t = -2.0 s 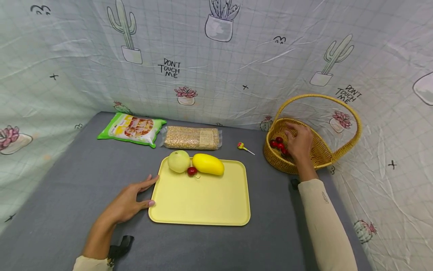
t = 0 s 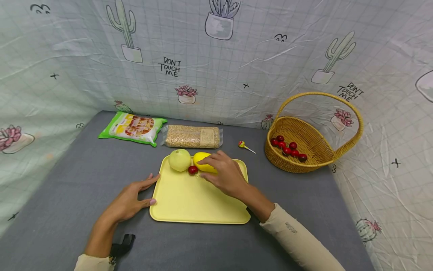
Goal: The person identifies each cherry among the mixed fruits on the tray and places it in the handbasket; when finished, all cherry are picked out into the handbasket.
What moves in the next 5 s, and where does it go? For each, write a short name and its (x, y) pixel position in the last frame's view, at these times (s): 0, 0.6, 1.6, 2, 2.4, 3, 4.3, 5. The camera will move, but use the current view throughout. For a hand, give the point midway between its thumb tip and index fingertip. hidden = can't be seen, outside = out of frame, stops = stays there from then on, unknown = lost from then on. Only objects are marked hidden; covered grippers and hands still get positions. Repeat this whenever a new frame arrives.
dark red cherry: (193, 170) (192, 170) (196, 181) (196, 181) (198, 176) (215, 157) (270, 131) (293, 131)
right hand: (198, 170) (190, 174) (192, 183) (192, 185) (194, 179) (212, 160) (268, 131) (291, 130)

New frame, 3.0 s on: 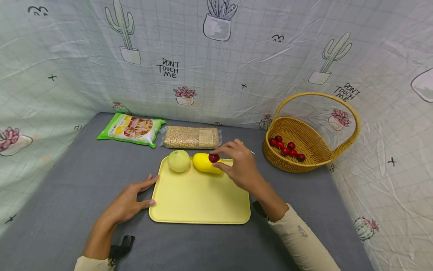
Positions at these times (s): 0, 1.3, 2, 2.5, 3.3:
dark red cherry: (214, 157) (268, 131) (291, 131) (300, 136) hidden
right hand: (211, 160) (266, 131) (289, 130) (300, 135) unknown

